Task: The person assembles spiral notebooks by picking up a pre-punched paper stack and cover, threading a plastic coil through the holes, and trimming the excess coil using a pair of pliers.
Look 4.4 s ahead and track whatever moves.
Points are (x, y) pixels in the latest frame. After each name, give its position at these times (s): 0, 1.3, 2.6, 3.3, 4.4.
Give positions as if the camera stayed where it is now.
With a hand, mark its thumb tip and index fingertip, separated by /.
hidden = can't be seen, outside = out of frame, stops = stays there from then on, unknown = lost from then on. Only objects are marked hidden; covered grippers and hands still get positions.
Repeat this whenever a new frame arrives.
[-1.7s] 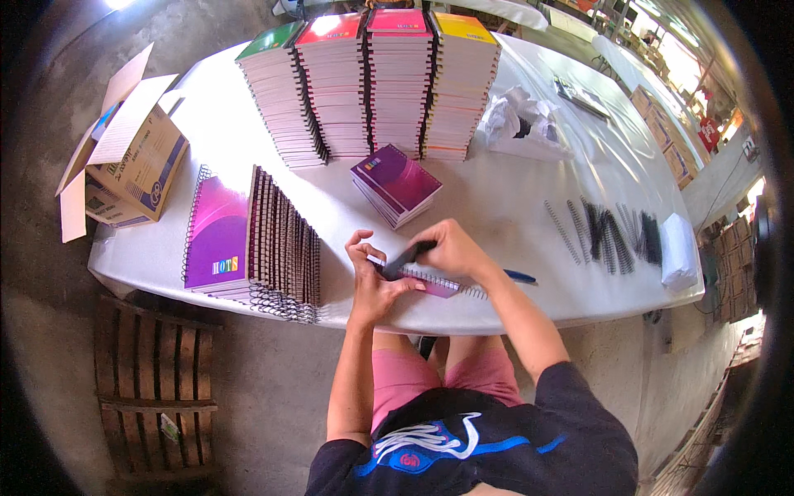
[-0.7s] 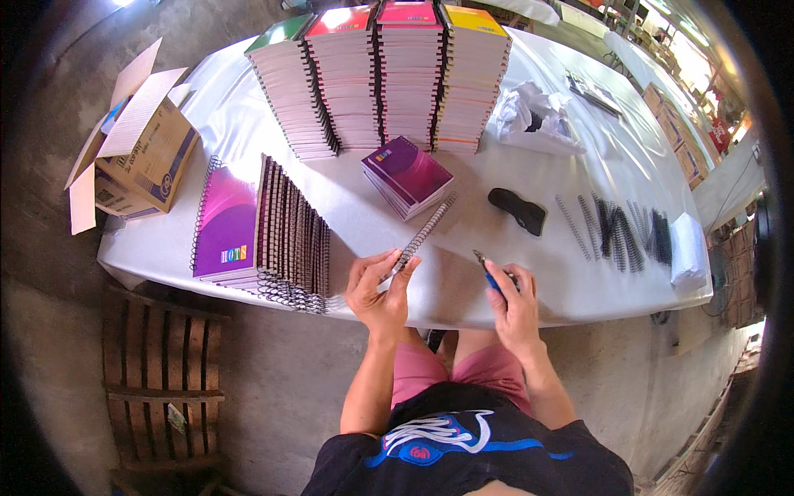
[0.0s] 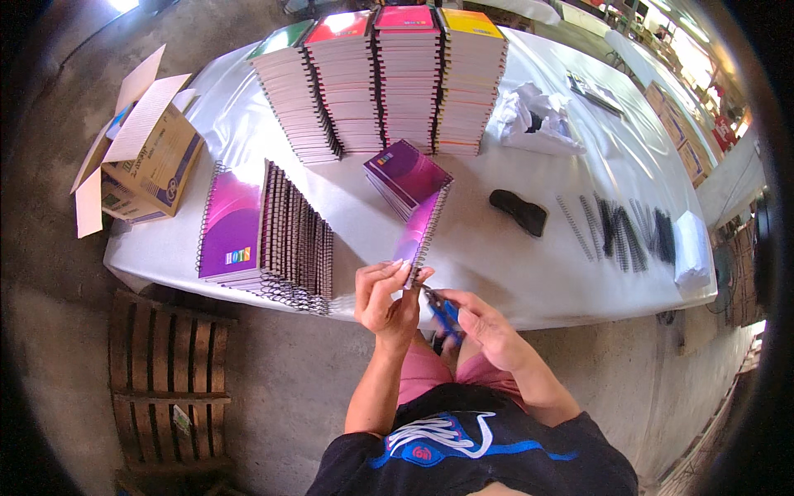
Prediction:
blue-handled pliers: (443, 312) (520, 284) stops
purple notebook: (419, 236) (239, 214) (229, 219) stops
purple notebook: (408, 172) (408, 172) (449, 261) (428, 258) (425, 258)
black spiral coil: hidden hidden (567, 213) (490, 255) (491, 257)
left hand: (416, 268)/(401, 268) (204, 264)/(206, 233) (476, 268)/(444, 252) (464, 264)/(437, 252) (467, 260)/(438, 247)
right hand: (459, 313)/(439, 294) (253, 186)/(252, 154) (567, 216)/(573, 206) (483, 259)/(475, 244) (482, 262)/(476, 249)

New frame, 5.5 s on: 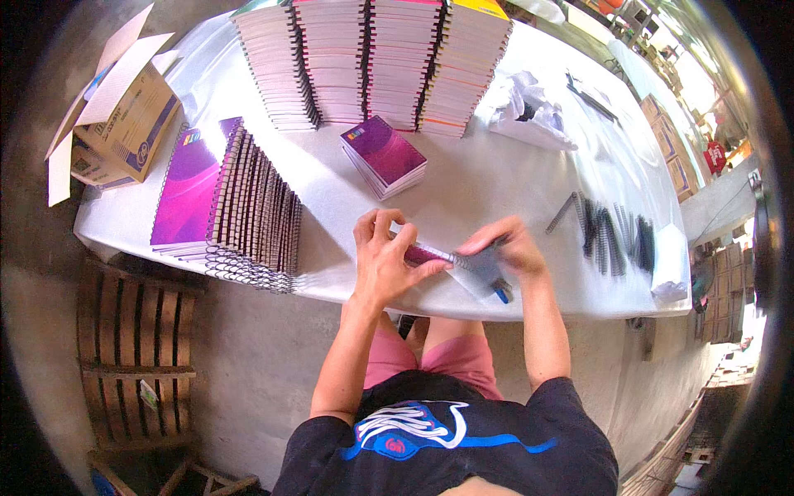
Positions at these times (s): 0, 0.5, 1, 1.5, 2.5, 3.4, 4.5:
black rubber sole-shaped pad: (480, 263) (453, 227) (459, 222) (423, 240) (499, 202) stops
blue-handled pliers: (502, 289) (502, 289) (502, 289) (502, 289) (481, 265) (483, 261) (525, 260)
purple notebook: (409, 250) (414, 253) (421, 253) (406, 246) (408, 221) (405, 227) (211, 175)
black spiral coil: (471, 273) (469, 269) (443, 254) (445, 257) (416, 213) (403, 210) (177, 176)
left hand: (445, 267)/(408, 245) (446, 267)/(413, 240) (439, 265)/(399, 226) (435, 264)/(383, 212) (401, 238)/(390, 217) (365, 243)/(335, 215) (151, 200)/(172, 179)
right hand: (481, 246)/(474, 233) (474, 238)/(454, 229) (455, 234)/(443, 224) (428, 228)/(413, 214) (468, 289)/(476, 252) (475, 276)/(483, 249) (241, 88)/(223, 105)

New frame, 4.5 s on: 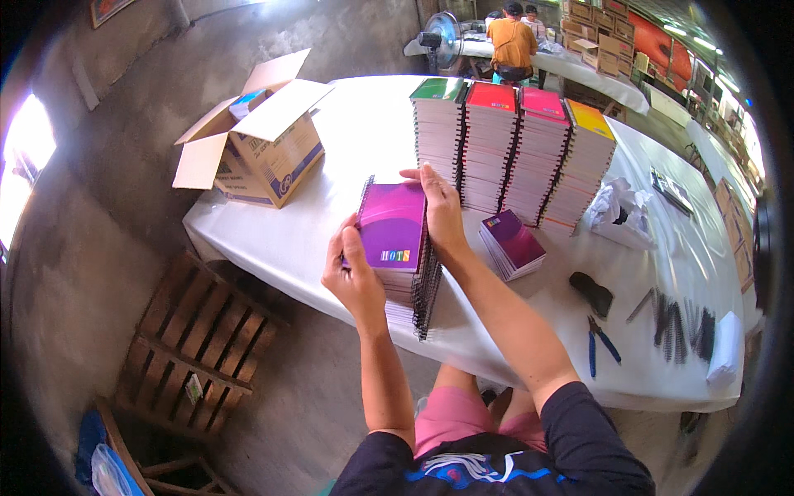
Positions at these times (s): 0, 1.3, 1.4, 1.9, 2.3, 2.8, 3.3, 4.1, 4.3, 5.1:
black rubber sole-shaped pad: (592, 293) (592, 293) (592, 293) (592, 293) (592, 293) (592, 293) (592, 293) (561, 320) (568, 329) (567, 330)
purple notebook: (512, 238) (524, 318) (517, 320) (514, 325) (514, 324) (516, 326) (517, 324) (520, 332) stops
black spiral coil: hidden (645, 303) (650, 299) (577, 321) (566, 335) (568, 330) (564, 329) (566, 348) (569, 345) (555, 345)
left hand: (342, 227)/(352, 218) (557, 328)/(533, 312) (551, 328)/(530, 316) (543, 334)/(528, 315) (545, 336)/(527, 317) (547, 338)/(529, 321) (543, 335)/(530, 318) (544, 347)/(517, 326) (546, 345)/(520, 323) (543, 346)/(519, 318)
right hand: (427, 166)/(402, 173) (641, 301)/(648, 305) (643, 298)/(647, 299) (566, 323)/(567, 313) (559, 329)/(553, 326) (559, 333)/(553, 326) (553, 329)/(557, 322) (561, 332)/(557, 326) (581, 319)/(569, 325) (556, 322)/(552, 312)

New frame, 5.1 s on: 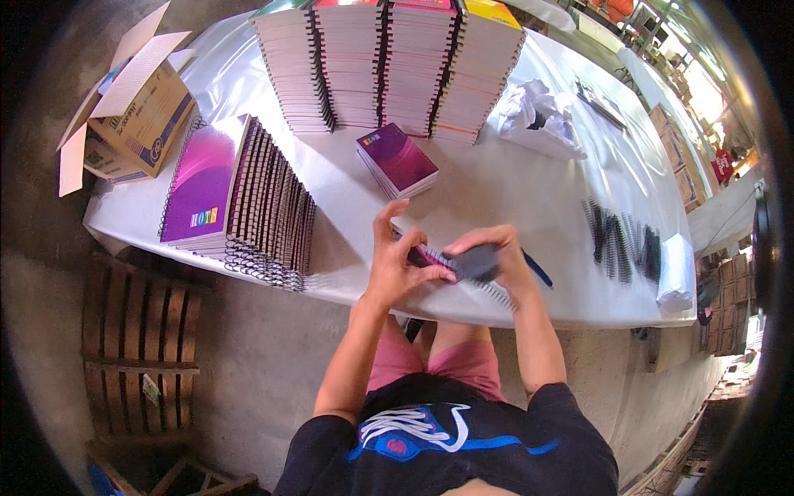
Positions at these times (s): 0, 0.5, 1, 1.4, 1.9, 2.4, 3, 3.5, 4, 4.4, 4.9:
black rubber sole-shaped pad: (476, 262) (433, 245) (422, 222) (522, 209) stops
blue-handled pliers: (533, 267) (533, 267) (533, 267) (533, 267) (466, 276) (440, 309) hidden hidden hidden (527, 273) (527, 273)
purple notebook: (426, 259) (433, 260) (436, 262) (427, 244) (436, 221) (425, 218) (418, 277) (207, 118) (192, 175) (196, 180) (201, 179)
black spiral coil: (469, 275) (456, 263) (448, 258) (433, 229) (441, 219) (437, 218) (439, 244) (322, 190) (247, 159) (253, 176) (251, 178)
left hand: (454, 277)/(419, 247) (447, 273)/(396, 223) (442, 271)/(400, 224) (407, 235)/(402, 234) (422, 248)/(412, 233) (422, 251)/(410, 241) (304, 313)/(272, 270) (154, 245)/(157, 206) (173, 235)/(181, 195) (159, 243)/(179, 192) (153, 257)/(168, 203)
right hand: (466, 247)/(458, 236) (445, 245)/(433, 231) (446, 223)/(435, 209) (525, 248)/(546, 220) (454, 295)/(454, 265) (455, 291)/(430, 273) (485, 263)/(495, 196) (193, 71)/(155, 45) (221, 98)/(225, 78) (245, 93)/(231, 102) (267, 98)/(268, 93)

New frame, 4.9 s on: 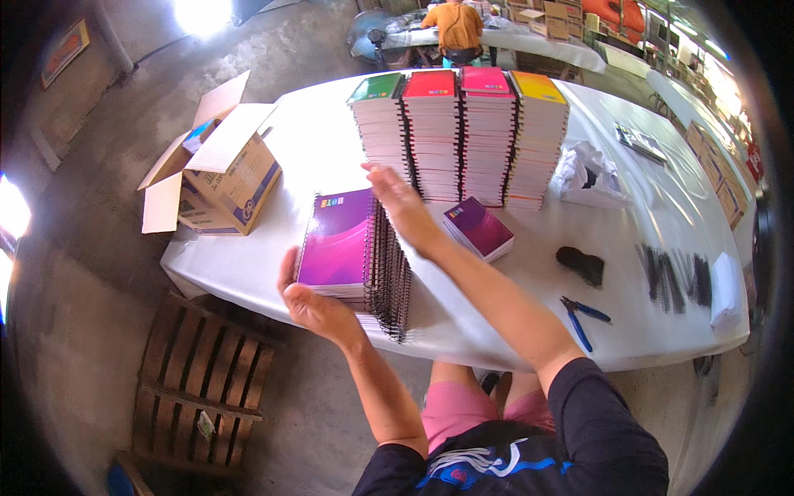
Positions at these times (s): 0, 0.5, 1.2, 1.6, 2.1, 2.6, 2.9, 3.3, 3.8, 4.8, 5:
black rubber sole-shaped pad: (581, 265) (581, 265) (581, 265) (581, 265) (581, 265) (581, 265) (581, 265) (575, 260) (548, 308) (552, 301) (539, 290)
purple notebook: (479, 227) (519, 220) (505, 297) (501, 307) (499, 307) (500, 307) (501, 308) (502, 306) (504, 307) (511, 314) (512, 314)
black spiral coil: hidden hidden (653, 262) (635, 258) (558, 302) (557, 307) (554, 309) (555, 311) (561, 328) (541, 317) (531, 313)
left hand: (283, 298)/(290, 255) (518, 393)/(513, 358) (540, 307)/(521, 295) (536, 311)/(518, 302) (532, 314)/(512, 304) (536, 314)/(512, 303) (532, 320)/(511, 299) (534, 319)/(509, 299) (532, 320)/(503, 301) (529, 326)/(485, 290) (528, 325)/(483, 286)
right hand: (379, 176)/(374, 171) (525, 238)/(539, 226) (650, 273)/(658, 253) (636, 273)/(628, 243) (546, 309)/(544, 297) (545, 318)/(542, 307) (546, 316)/(542, 297) (580, 278)/(572, 259) (553, 310)/(541, 304) (534, 299)/(522, 290) (528, 291)/(514, 280)

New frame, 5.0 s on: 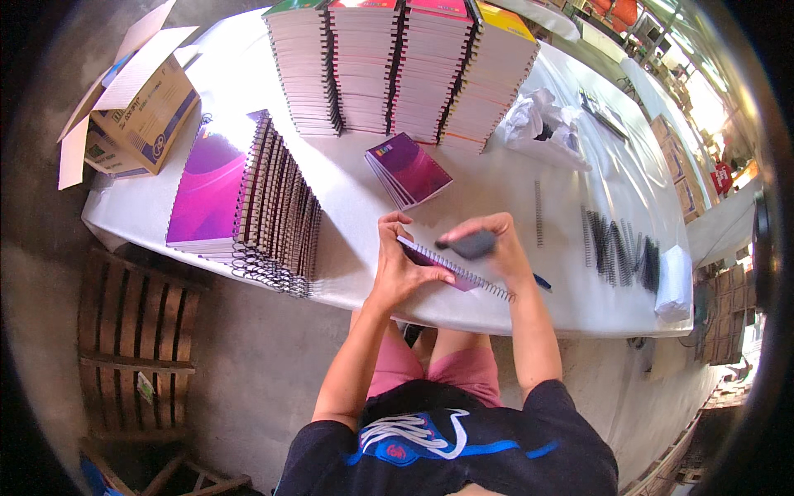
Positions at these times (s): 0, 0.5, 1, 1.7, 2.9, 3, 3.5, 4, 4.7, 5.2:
black rubber sole-shaped pad: (470, 244) (466, 204) (489, 210) stops
blue-handled pliers: (540, 281) (540, 281) (517, 282) (452, 318) (527, 289) stops
purple notebook: (437, 267) (443, 263) (442, 242) (438, 222) (209, 178) (216, 176) (208, 178) stops
purple notebook: (409, 167) (409, 167) (409, 167) (409, 167) (409, 167) (409, 167) (410, 164) (433, 249) (415, 256) (419, 249)
black spiral coil: (459, 269) (452, 257) (449, 231) (445, 218) (177, 178) (182, 176) (174, 175) stops
black spiral coil: (538, 213) (538, 213) (538, 213) (538, 213) (538, 213) (538, 213) (538, 213) (538, 213) (487, 253) (486, 259)
left hand: (455, 279)/(403, 231) (445, 257)/(408, 226) (426, 246)/(415, 232) (411, 257)/(416, 234) (170, 209)/(167, 198) (168, 216)/(176, 191) (152, 431)/(108, 362) (463, 263)/(441, 222) (451, 263)/(432, 250) (461, 264)/(433, 248)
right hand: (457, 240)/(441, 226) (480, 222)/(478, 200) (500, 294)/(511, 267) (448, 315)/(435, 281) (236, 115)/(234, 94) (252, 120)/(245, 104) (414, 161)/(434, 134) (452, 254)/(452, 228) (493, 247)/(485, 230) (475, 263)/(470, 251)

